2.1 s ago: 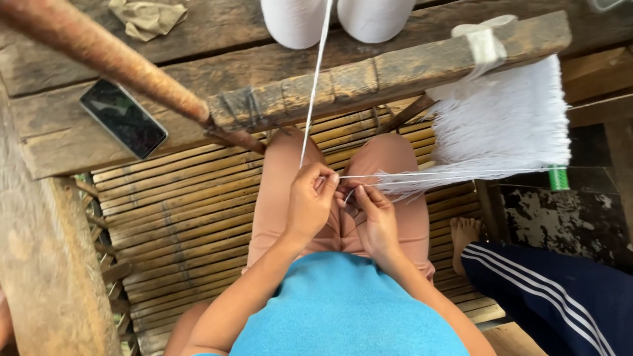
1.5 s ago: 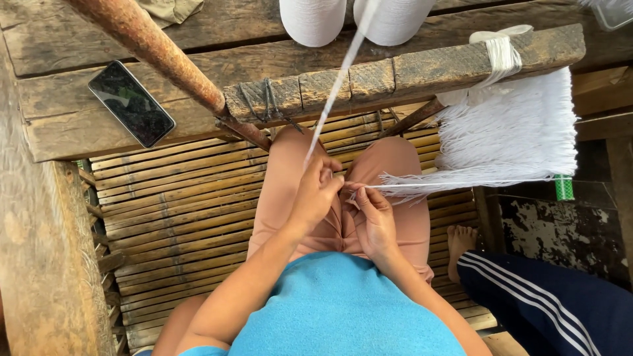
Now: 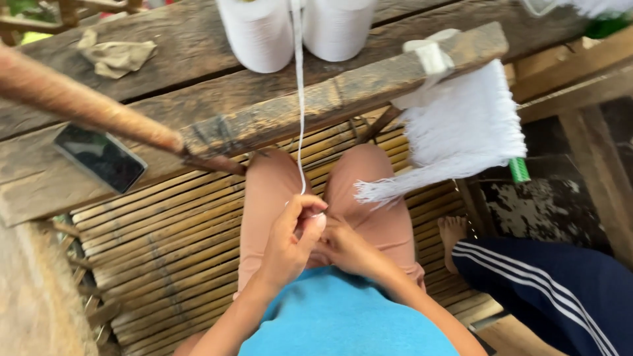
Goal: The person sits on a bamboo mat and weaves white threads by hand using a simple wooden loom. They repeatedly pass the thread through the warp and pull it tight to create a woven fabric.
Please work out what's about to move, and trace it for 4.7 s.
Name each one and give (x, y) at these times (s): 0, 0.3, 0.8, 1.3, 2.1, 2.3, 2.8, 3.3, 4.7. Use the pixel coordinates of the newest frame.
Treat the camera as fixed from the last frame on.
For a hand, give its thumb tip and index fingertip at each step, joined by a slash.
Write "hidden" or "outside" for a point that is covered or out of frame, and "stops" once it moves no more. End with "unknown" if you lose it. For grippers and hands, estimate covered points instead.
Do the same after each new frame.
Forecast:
white thread strand: (302, 178) (299, 170) (288, 208) (296, 111) (244, 146) (333, 189) (288, 116) (283, 108) (299, 99)
left hand: (319, 218)/(324, 209) (323, 206)/(327, 184) (271, 210)/(267, 205) (273, 99)/(269, 114) (296, 161)/(294, 167) (319, 187)/(314, 195) (264, 107)/(263, 119) (265, 92)/(262, 106) (275, 87)/(267, 102)
right hand: (304, 242)/(303, 239) (334, 206)/(321, 196) (505, 172)/(509, 175) (455, 116)/(412, 109) (301, 161)/(297, 158) (372, 177)/(370, 177) (506, 100)/(484, 114) (319, 139)/(316, 140) (343, 110)/(332, 114)

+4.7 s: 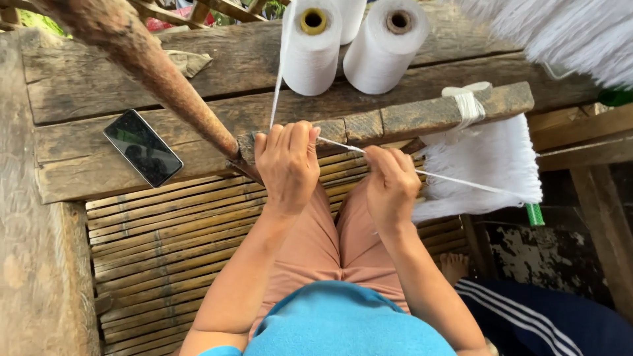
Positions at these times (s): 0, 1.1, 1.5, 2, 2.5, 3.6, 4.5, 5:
white thread strand: (334, 142) (323, 151) (335, 139) (303, 177) (323, 153) (334, 147) (312, 207) (332, 143)
left hand: (319, 132)/(308, 143) (306, 142)/(299, 152) (324, 128)/(311, 140) (331, 207)/(328, 213) (302, 142)/(295, 151) (313, 133)/(305, 143) (293, 205)/(297, 208) (315, 128)/(307, 139)

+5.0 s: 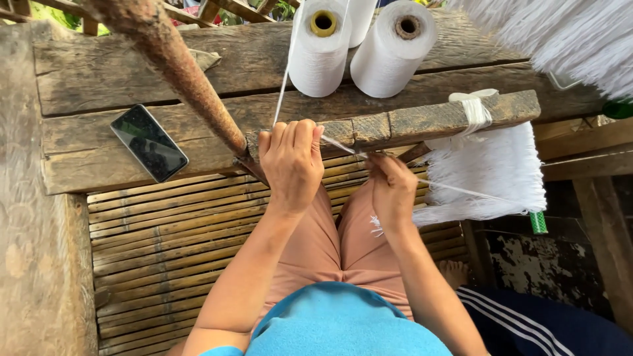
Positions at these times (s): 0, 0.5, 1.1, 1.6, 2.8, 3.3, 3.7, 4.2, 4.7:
white thread strand: (334, 142) (294, 191) (344, 148) (299, 162) (282, 142) (296, 191) (339, 139) (283, 157) (315, 157)
left hand: (318, 127)/(310, 138) (275, 183)/(277, 188) (334, 147)/(327, 157) (279, 152)/(274, 157) (336, 155)/(331, 165) (276, 183)/(278, 187) (320, 124)/(312, 134) (338, 182)/(332, 185) (293, 148)/(291, 158)
right hand: (374, 163)/(368, 157) (478, 236)/(485, 234) (348, 163)/(344, 163) (614, 211)/(611, 211) (338, 170)/(327, 162) (519, 229)/(525, 235) (415, 160)/(396, 161) (343, 179)/(339, 176) outside/(599, 208)

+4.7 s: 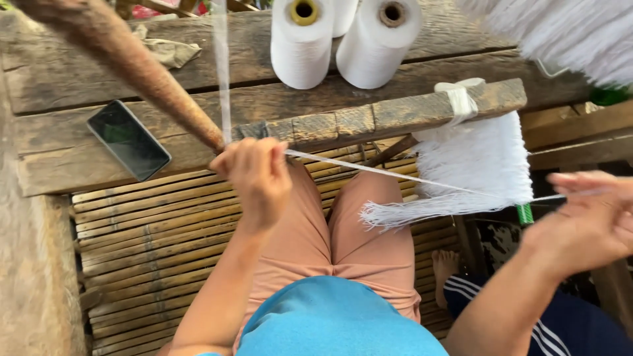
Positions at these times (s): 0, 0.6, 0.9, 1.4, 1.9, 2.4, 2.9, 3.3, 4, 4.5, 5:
white thread strand: (302, 154) (290, 139) (294, 181) (319, 130) (282, 177) (328, 128) (280, 181) (342, 128) (312, 145) (300, 145) (333, 130)
left hand: (279, 145)/(278, 155) (340, 165)/(336, 169) (276, 173)/(274, 176) (309, 122)/(305, 133) (257, 172)/(261, 177) (321, 120)/(312, 130) (259, 172)/(259, 177) (328, 110)/(317, 122) (290, 135)/(284, 144) (333, 168)/(332, 171) (312, 118)/(304, 128)
right hand: (627, 196)/(582, 199) (347, 162)/(343, 161) (502, 213)/(512, 222) (348, 158)/(341, 156) (531, 218)/(538, 226) (359, 151)/(354, 147) (546, 213)/(545, 220) (377, 140)/(370, 141) outside/(609, 176) (336, 167)/(333, 171) (560, 155)/(536, 158)

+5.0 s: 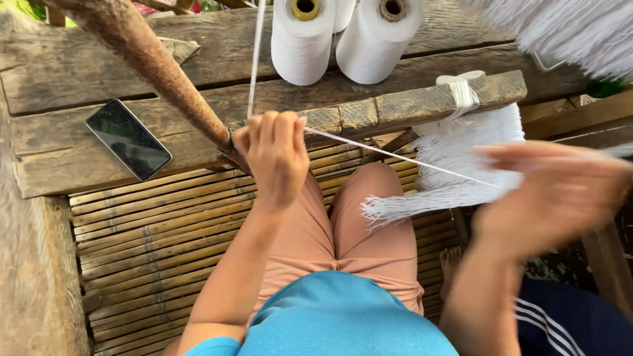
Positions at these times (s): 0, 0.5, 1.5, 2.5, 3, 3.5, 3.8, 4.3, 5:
white thread strand: (321, 133) (325, 198) (321, 194) (321, 191) (335, 124) (214, 153) (247, 162) (270, 183) (329, 136)
left hand: (300, 122)/(294, 131) (314, 190)/(312, 194) (302, 187)/(301, 191) (298, 184)/(300, 191) (320, 110)/(308, 120) (265, 168)/(265, 174) (323, 171)/(318, 177) (340, 198)/(334, 204) (305, 123)/(302, 133)
right hand: (539, 156)/(517, 159) (355, 191)/(352, 194) (380, 204)/(375, 206) (403, 206)/(396, 210) (405, 144)/(388, 142) (426, 210)/(424, 209) (353, 207)/(347, 204) (345, 194)/(338, 192) (605, 166)/(542, 149)

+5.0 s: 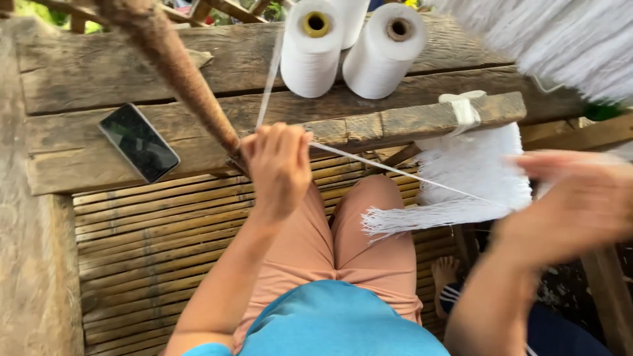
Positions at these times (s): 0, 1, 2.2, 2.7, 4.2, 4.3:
white thread strand: (326, 148) (250, 141) (315, 144) (253, 139) (259, 167) (336, 201)
left hand: (304, 135)/(301, 144) (299, 160)/(296, 167) (301, 127)/(290, 138) (305, 152)/(302, 158) (328, 192)/(327, 197) (315, 195)/(315, 202)
right hand: (584, 183)/(528, 166) (314, 179)/(310, 174) (351, 157)/(343, 161) (311, 173)/(302, 167) (343, 183)/(339, 189) (384, 200)/(380, 207)

